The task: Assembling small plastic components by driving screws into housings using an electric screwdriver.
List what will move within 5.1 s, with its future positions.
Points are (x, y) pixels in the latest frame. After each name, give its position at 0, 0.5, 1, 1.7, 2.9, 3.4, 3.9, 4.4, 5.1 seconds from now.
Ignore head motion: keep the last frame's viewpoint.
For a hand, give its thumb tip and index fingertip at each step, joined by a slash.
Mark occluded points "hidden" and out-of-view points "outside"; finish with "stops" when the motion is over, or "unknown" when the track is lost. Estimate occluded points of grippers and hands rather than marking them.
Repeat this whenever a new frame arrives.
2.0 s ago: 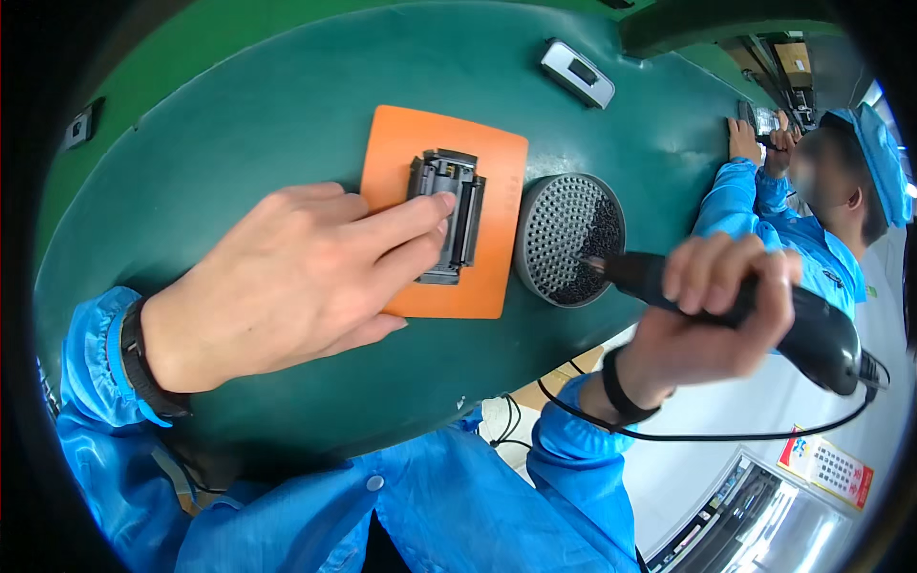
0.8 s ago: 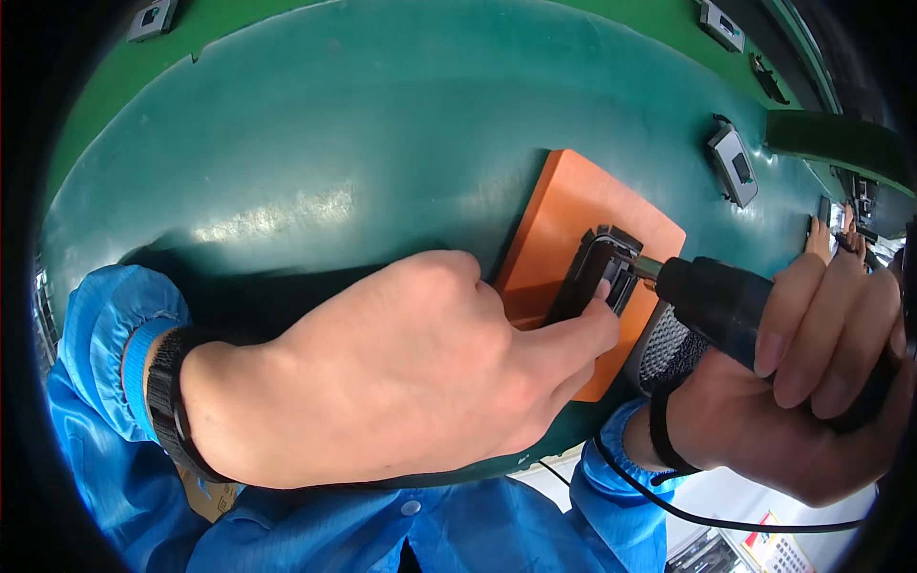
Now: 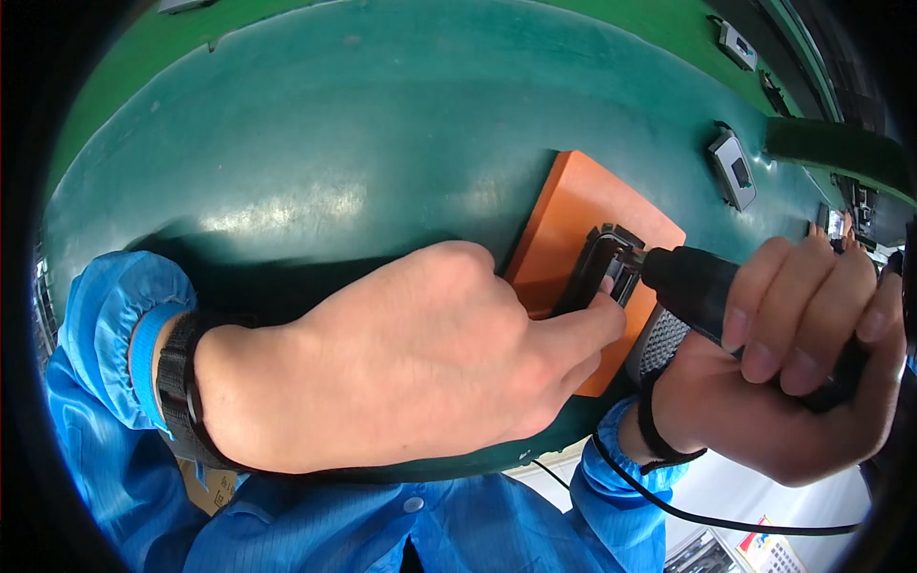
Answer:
black electric screwdriver: (774, 318) (769, 331) (790, 451) (765, 488) (802, 379) (803, 365) (798, 370) (748, 444) (719, 449)
black and silver plastic housing: (603, 276) (603, 276) (615, 277) (660, 435) (612, 270) stops
left hand: (482, 344)/(524, 319) (488, 337)/(526, 319) (541, 318)/(561, 300) (657, 523)/(659, 483) (457, 367)/(535, 304) (457, 365)/(533, 309) (461, 360)/(521, 317) (520, 335)/(560, 292) (510, 339)/(543, 295)
right hand: (890, 335)/(860, 333) (873, 336)/(844, 337) (837, 487)/(833, 463) (646, 505)/(708, 440) (858, 386)/(837, 375) (861, 364)/(834, 365) (866, 376)/(829, 389) (845, 488)/(832, 470) (824, 496)/(801, 476)

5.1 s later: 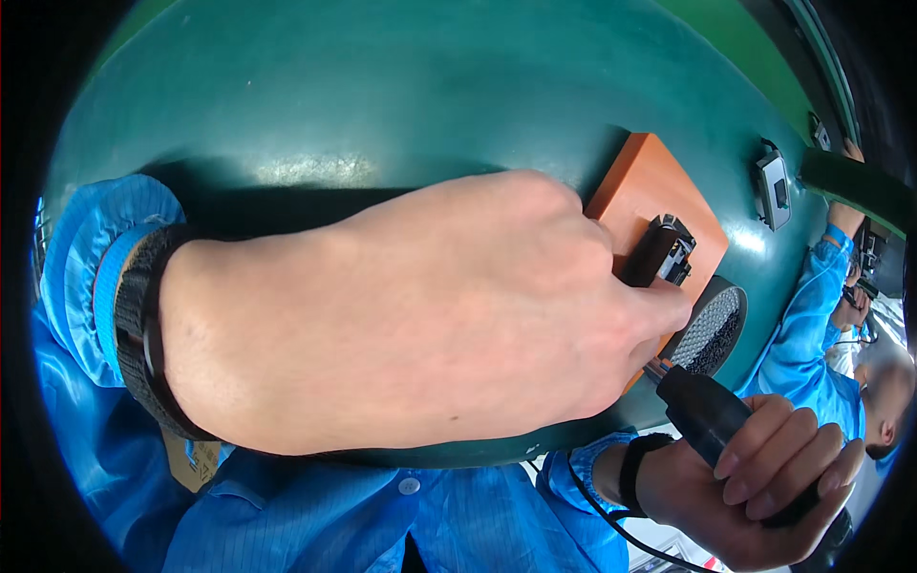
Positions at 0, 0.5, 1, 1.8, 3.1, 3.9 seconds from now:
black electric screwdriver: (752, 458) (737, 468) (793, 465) (812, 400) (757, 462) (795, 509)
left hand: (546, 324)/(588, 279) (554, 333)/(583, 288) (540, 313)/(574, 302) (486, 330)/(580, 300) (623, 345)/(630, 318) (559, 342)/(600, 301)
right hand: (843, 509)/(833, 484) (814, 517)/(785, 508) (840, 507)/(817, 506) (866, 422)/(854, 404) (837, 525)/(815, 512) (865, 462)/(818, 446)

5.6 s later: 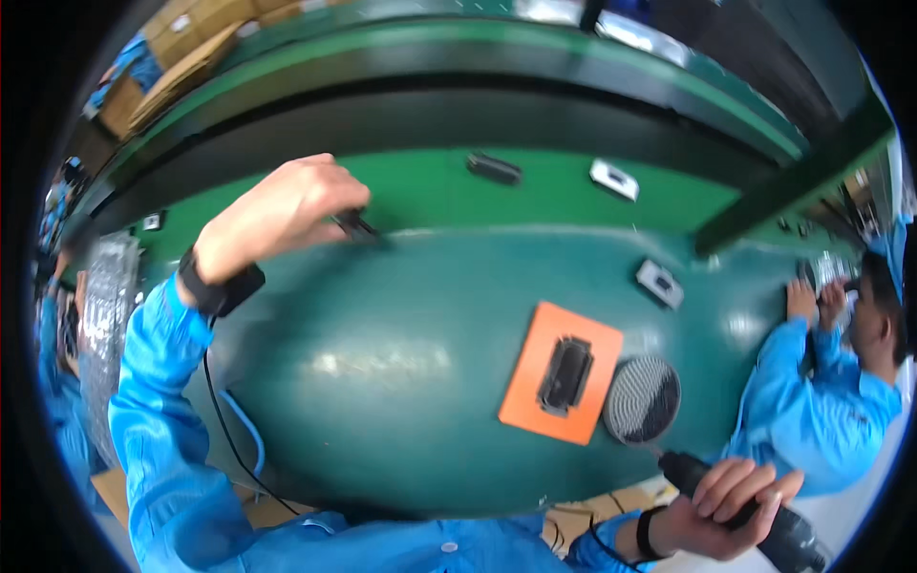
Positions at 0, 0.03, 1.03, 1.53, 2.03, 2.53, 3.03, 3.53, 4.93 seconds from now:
black electric screwdriver: (742, 509) (739, 502) (717, 445) (713, 444) (708, 448) (698, 428) (699, 418) (707, 419) (636, 438)
black and silver plastic housing: (355, 223) (389, 257) (565, 371) (559, 369) stops
left hand: (337, 241)/(344, 209) (365, 268)/(374, 241) (508, 424)/(538, 371) (522, 417)/(539, 400) (523, 421)/(538, 402) (484, 432)/(537, 383) (492, 434)/(540, 378) (481, 435)/(533, 385) (529, 394)/(543, 387)
right hand: (775, 500)/(761, 502) (776, 498)/(763, 500) (766, 442)/(754, 430) (762, 439)/(753, 430) (759, 446)/(749, 435) (752, 417)/(734, 418) (745, 398)/(726, 404) (747, 395)/(722, 417) (688, 426)/(675, 433)

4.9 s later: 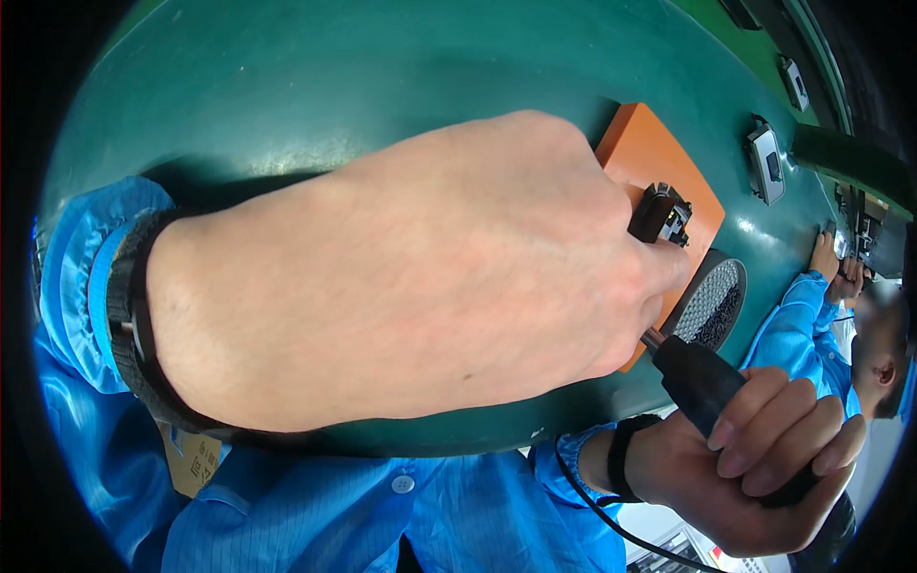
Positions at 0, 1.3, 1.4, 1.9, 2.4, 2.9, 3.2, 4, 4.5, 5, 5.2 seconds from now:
black electric screwdriver: (752, 437) (772, 432) (771, 430) (777, 428) (775, 441) (760, 418) (754, 408) (824, 381) (813, 378) (849, 390) (845, 347)
left hand: (585, 285)/(607, 271) (471, 335)/(599, 264) (472, 333)/(598, 264) (470, 322)/(575, 265) (532, 325)/(608, 281) (565, 311)/(591, 282) (579, 322)/(608, 285) (475, 335)/(567, 263) (487, 339)/(580, 270) (543, 301)/(567, 281) (536, 311)/(562, 287)
right hand: (838, 477)/(813, 468) (820, 452)/(810, 435) (821, 451)/(810, 433) (834, 434)/(813, 424) (840, 479)/(821, 469) (839, 435)/(820, 446) (823, 408)/(822, 423) (872, 385)/(853, 377) (864, 379)/(848, 377) unknown

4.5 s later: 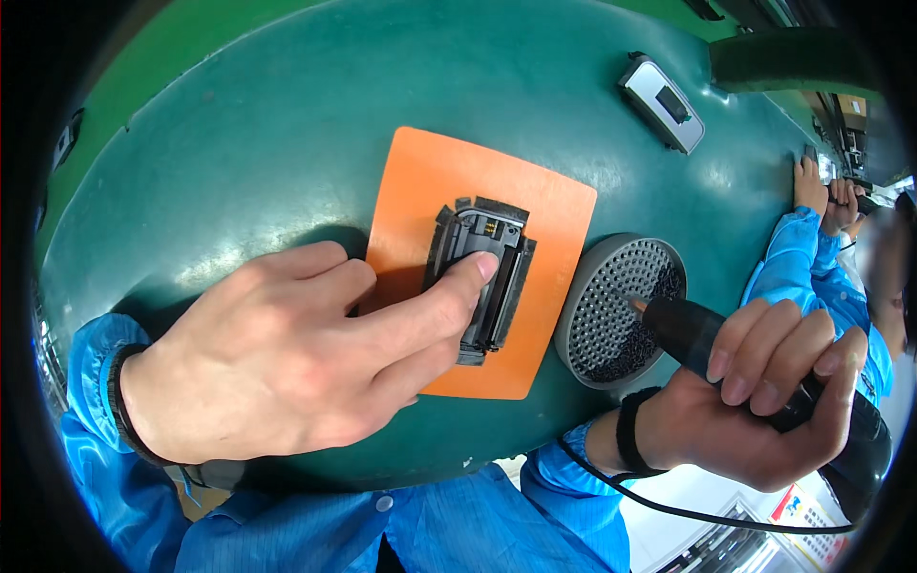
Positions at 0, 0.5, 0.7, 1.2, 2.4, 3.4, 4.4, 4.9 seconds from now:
black electric screwdriver: (767, 380) (814, 406) (770, 369) (708, 335) (809, 388) (811, 374) (683, 342) (688, 363)
left hand: (365, 380)/(424, 305) (387, 344)/(414, 318) (385, 353)/(413, 324) (380, 355)/(418, 323) (375, 357)/(415, 304) (385, 355)/(423, 308) (393, 354)/(436, 306) (384, 361)/(428, 305)

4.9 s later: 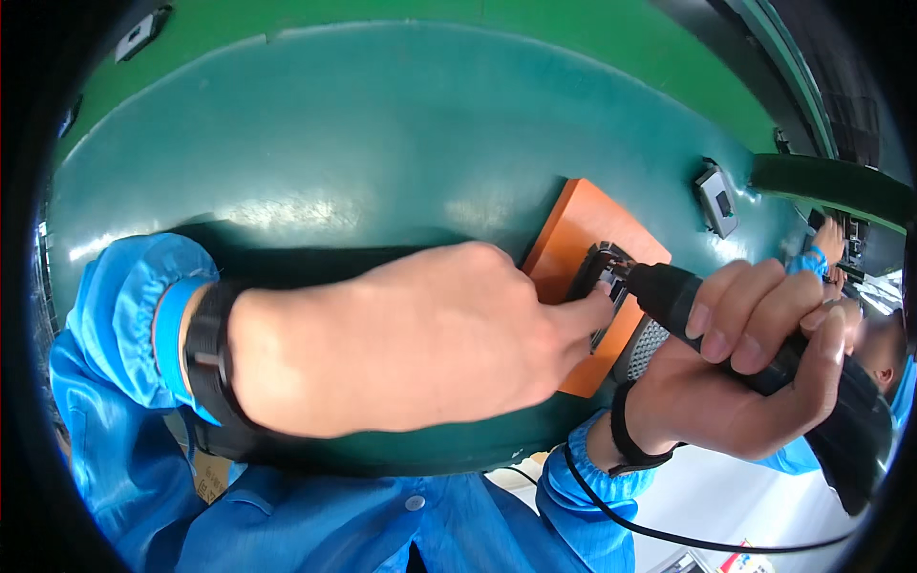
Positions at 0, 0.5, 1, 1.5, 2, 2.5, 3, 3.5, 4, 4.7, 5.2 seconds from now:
black electric screwdriver: (752, 347) (761, 511) (751, 518) (741, 524) (730, 531) (752, 506) (765, 436) (764, 403) (786, 403) (771, 340) (803, 431)
black and silver plastic housing: (602, 289) (613, 315) (684, 188) (720, 90) stops
black and silver plastic housing: hidden hidden hidden (170, 6) hidden (627, 314) (600, 306) (595, 295) stops
left hand: (497, 353)/(540, 314) (659, 305)/(648, 277) (591, 45)/(581, 40) (218, 19)/(228, 2) (268, 72)/(275, 45) (542, 290)/(547, 278) (485, 364)/(536, 324) (463, 369)/(526, 318) (470, 351)/(531, 317) (495, 339)/(525, 322) (487, 372)/(534, 318)
right hand: (847, 325)/(802, 347) (798, 534)/(784, 525) (778, 541)/(768, 536) (807, 497)/(799, 492) (771, 530)/(761, 522) (786, 508)/(775, 496) (815, 443)/(799, 433) (815, 400)/(798, 394) (847, 405)/(825, 402) (848, 338)/(810, 359) (860, 482)/(842, 484)

